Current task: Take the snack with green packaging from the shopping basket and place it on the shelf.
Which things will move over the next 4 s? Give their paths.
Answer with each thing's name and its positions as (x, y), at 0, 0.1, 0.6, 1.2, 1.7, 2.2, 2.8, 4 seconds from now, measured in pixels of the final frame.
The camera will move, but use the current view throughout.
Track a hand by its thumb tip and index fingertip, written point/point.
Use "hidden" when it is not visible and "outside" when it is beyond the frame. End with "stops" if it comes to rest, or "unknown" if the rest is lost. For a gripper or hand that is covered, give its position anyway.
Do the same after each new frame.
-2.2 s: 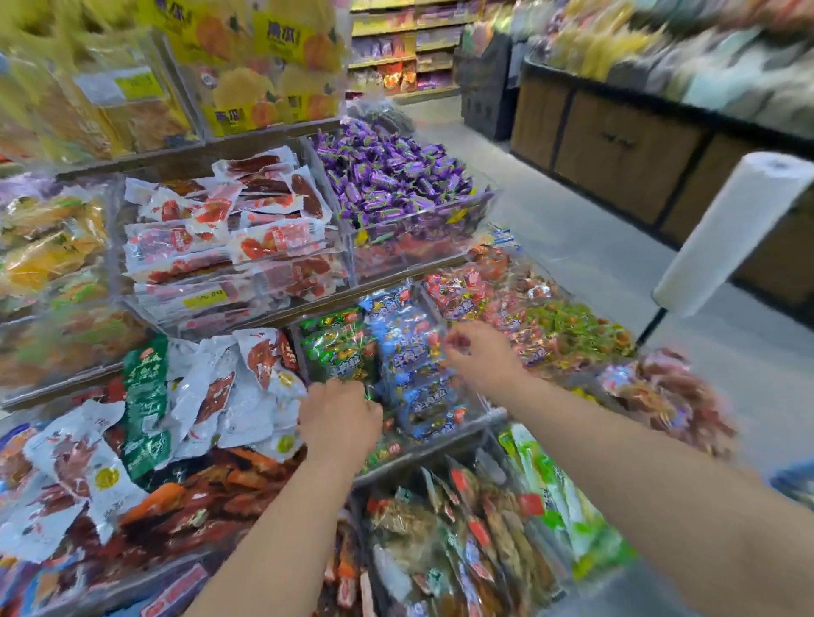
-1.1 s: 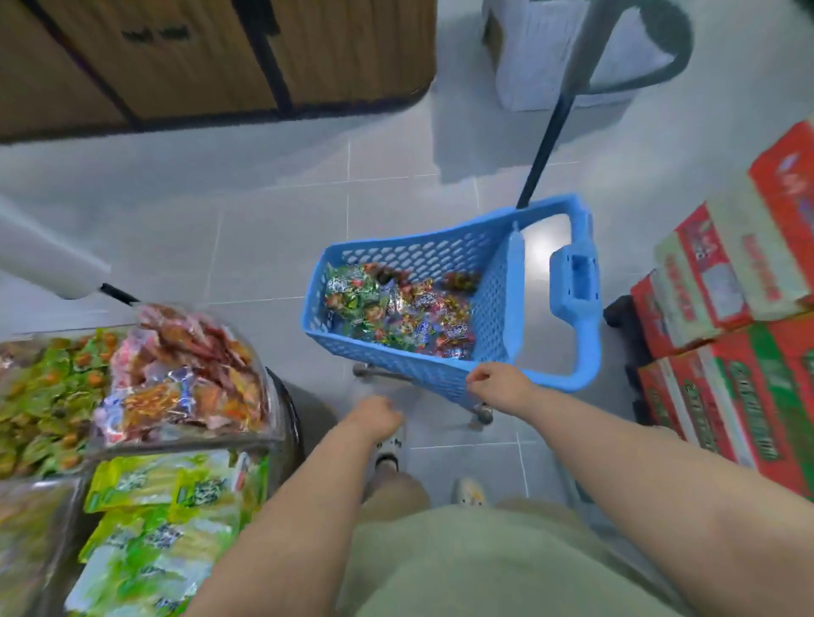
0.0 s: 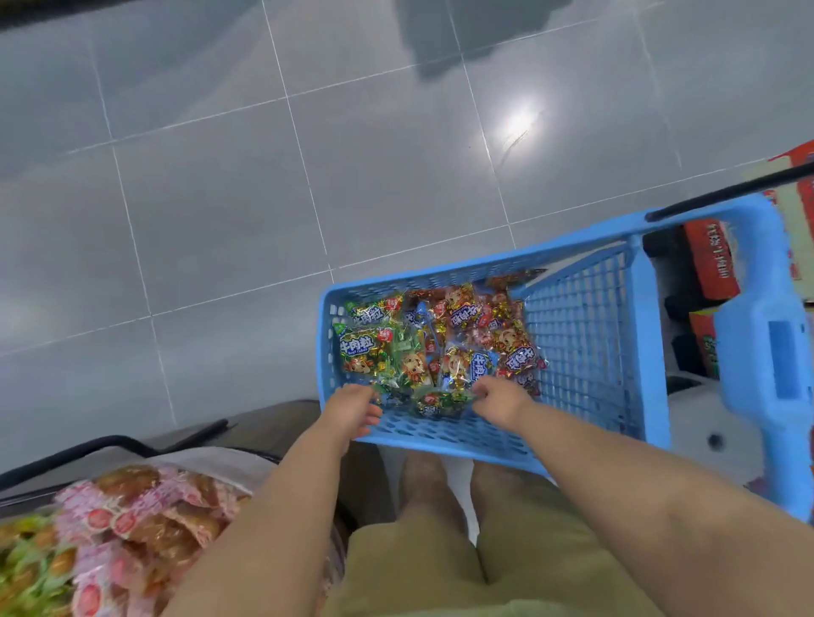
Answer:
green beef snack packet: (411, 366) (411, 366) (429, 382) (357, 398) (313, 420) (355, 412) (331, 434) outside
green beef snack packet: (364, 350) (364, 350) (364, 350) (364, 350) (363, 356) (396, 375) hidden hidden
green beef snack packet: (375, 313) (375, 313) (375, 313) (375, 313) (375, 313) (375, 313) (373, 332) outside
left hand: (371, 395)/(378, 401) (369, 394)/(376, 399) (397, 373)/(392, 382) (349, 387)/(347, 384) (308, 401)/(299, 406) (352, 398)/(355, 386) (316, 421)/(309, 421) outside
right hand: (474, 404)/(470, 392) (465, 404)/(458, 374) (445, 379)/(445, 381) (393, 339)/(407, 333) (362, 356)/(387, 347) (394, 368)/(404, 376) (372, 331)/(406, 313) outside

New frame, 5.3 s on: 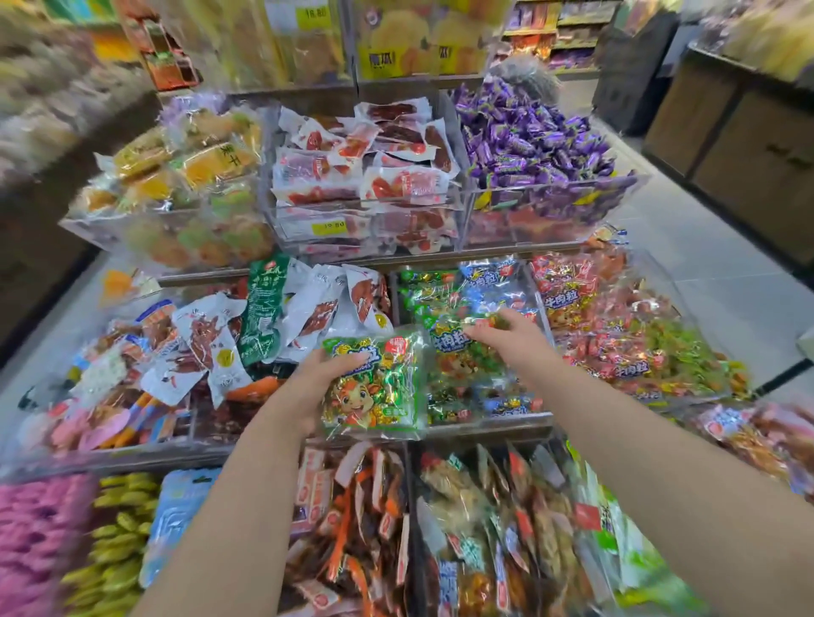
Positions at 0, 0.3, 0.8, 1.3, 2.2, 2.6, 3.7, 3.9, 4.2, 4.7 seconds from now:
green beef snack packet: (371, 384) (351, 365) (362, 341) (353, 342) (393, 381) (352, 373) (358, 375) (362, 372) (365, 372) (382, 369)
green beef snack packet: hidden hidden hidden hidden (430, 383) (438, 346) (435, 377) (432, 374) (434, 370) (428, 336)
green beef snack packet: (455, 350) (431, 354) (432, 348) (428, 348) (430, 316) stops
left hand: (378, 354)/(348, 341) (346, 331)/(319, 328) (355, 310)/(329, 308) (346, 314)/(328, 316) (406, 373)/(398, 339) (352, 342)/(322, 332) (355, 345)/(333, 340) (361, 345)/(343, 343) (362, 346)/(347, 339) (383, 340)/(364, 337)
right hand: (462, 334)/(479, 321) (426, 337)/(440, 319) (457, 336)/(437, 330) (449, 340)/(440, 324) (418, 340)/(413, 332) (456, 325)/(455, 321) (439, 363)/(428, 343) (437, 363)/(425, 341) (432, 333)/(420, 334) (429, 338)/(418, 325)

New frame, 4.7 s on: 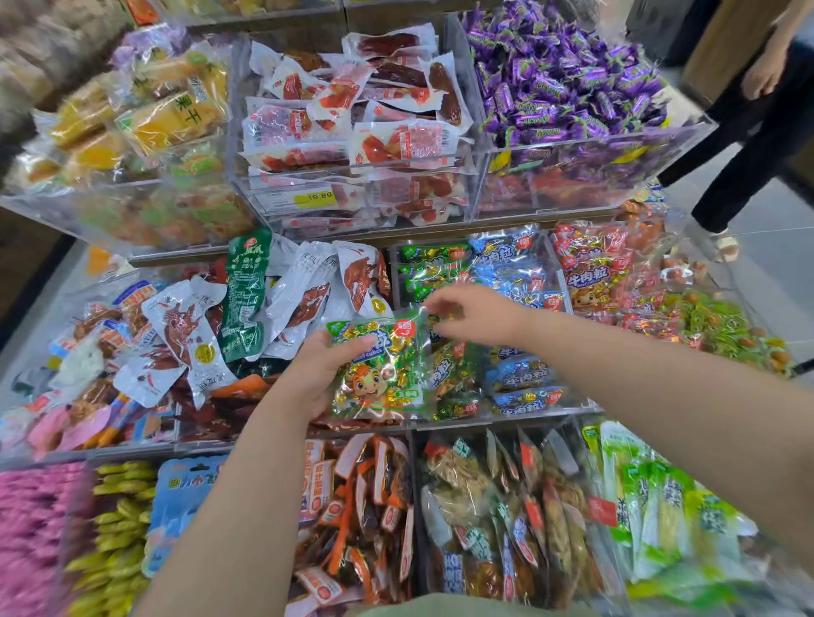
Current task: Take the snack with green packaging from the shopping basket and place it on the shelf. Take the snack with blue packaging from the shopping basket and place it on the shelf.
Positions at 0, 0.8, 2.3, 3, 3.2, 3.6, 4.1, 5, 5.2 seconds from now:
green beef snack packet: (379, 369) (464, 366) (442, 364) (445, 366) (446, 372) (446, 355) stops
left hand: (379, 338)/(359, 326) (426, 355)/(420, 344) (434, 365)/(409, 353) (437, 359)/(406, 329) (427, 363)/(403, 335) (521, 446)/(508, 446) outside outside outside
right hand: (434, 329)/(421, 312) (493, 355)/(511, 336) (452, 362)/(444, 329) (480, 345)/(454, 318) (475, 355)/(454, 317) (578, 429)/(566, 422) outside outside outside

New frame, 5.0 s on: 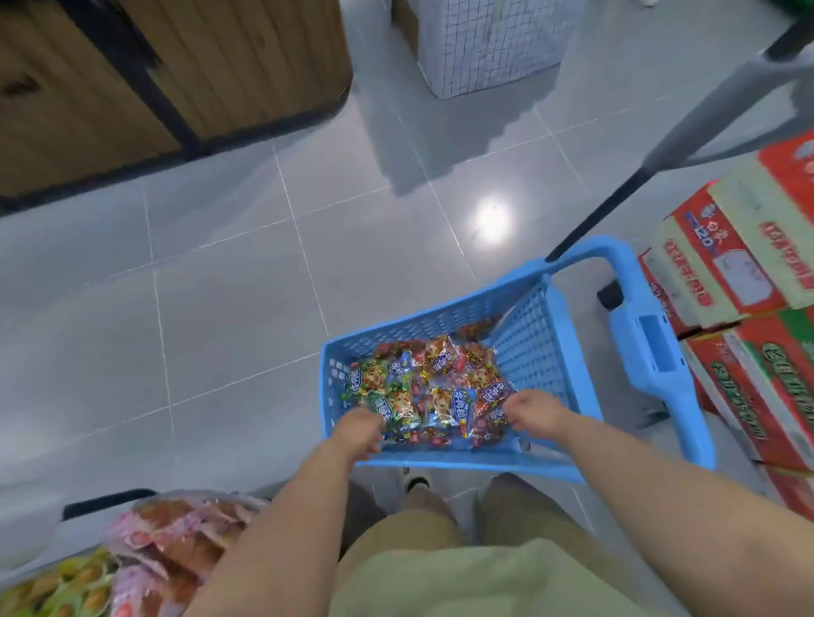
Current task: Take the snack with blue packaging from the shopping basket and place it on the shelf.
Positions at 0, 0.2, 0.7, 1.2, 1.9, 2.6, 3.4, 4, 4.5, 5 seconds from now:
green beef snack packet: (397, 410) (397, 410) (398, 409) (413, 404) (452, 412) (429, 427) outside outside outside outside
green beef snack packet: (366, 378) (366, 378) (366, 378) (366, 378) (366, 378) (341, 482) outside hidden hidden hidden
left hand: (376, 421)/(379, 427) (375, 411)/(378, 415) (404, 402)/(355, 417) (417, 390)/(389, 404) (375, 372)/(374, 378) (340, 492)/(332, 493) outside unknown
right hand: (510, 411)/(507, 417) (492, 406)/(495, 414) (469, 411)/(470, 422) (423, 382)/(420, 394) (448, 395)/(454, 399) (411, 425)/(430, 387) outside outside outside outside

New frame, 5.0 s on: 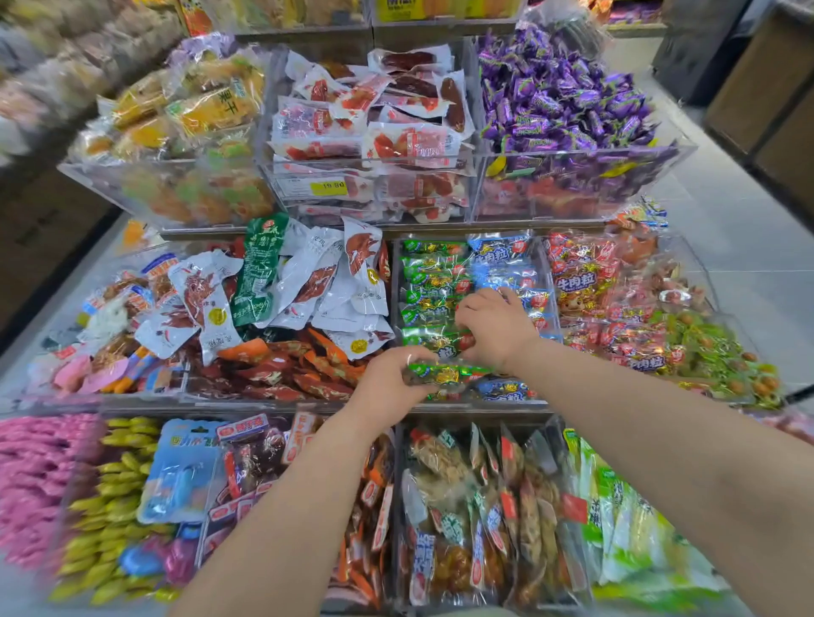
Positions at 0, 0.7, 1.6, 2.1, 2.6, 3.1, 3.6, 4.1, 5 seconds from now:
left hand: (438, 387)/(439, 361) (440, 389)/(424, 366) (418, 382)/(411, 366) (486, 410)/(474, 407) outside outside outside outside outside
right hand: (454, 355)/(457, 325) (449, 389)/(434, 358) (446, 389)/(438, 346) (546, 421)/(539, 402) outside outside outside outside outside

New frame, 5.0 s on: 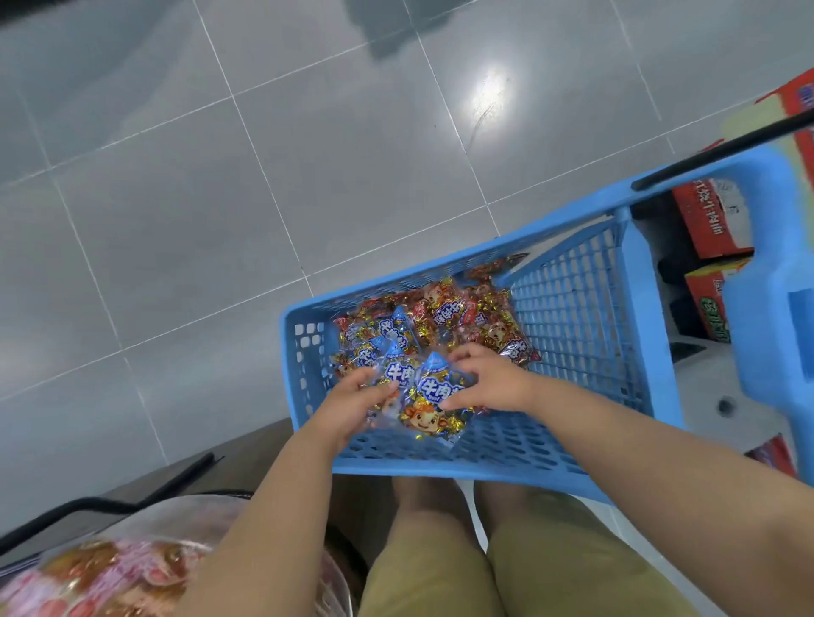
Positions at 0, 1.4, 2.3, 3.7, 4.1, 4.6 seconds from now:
blue beef snack packet: (435, 397) (306, 417) outside outside outside outside
blue beef snack packet: (394, 333) (425, 334) outside outside outside hidden
left hand: (396, 381)/(389, 370) (311, 420)/(291, 418) outside outside outside outside
right hand: (438, 402)/(443, 379) (431, 337)/(440, 324) outside outside outside outside

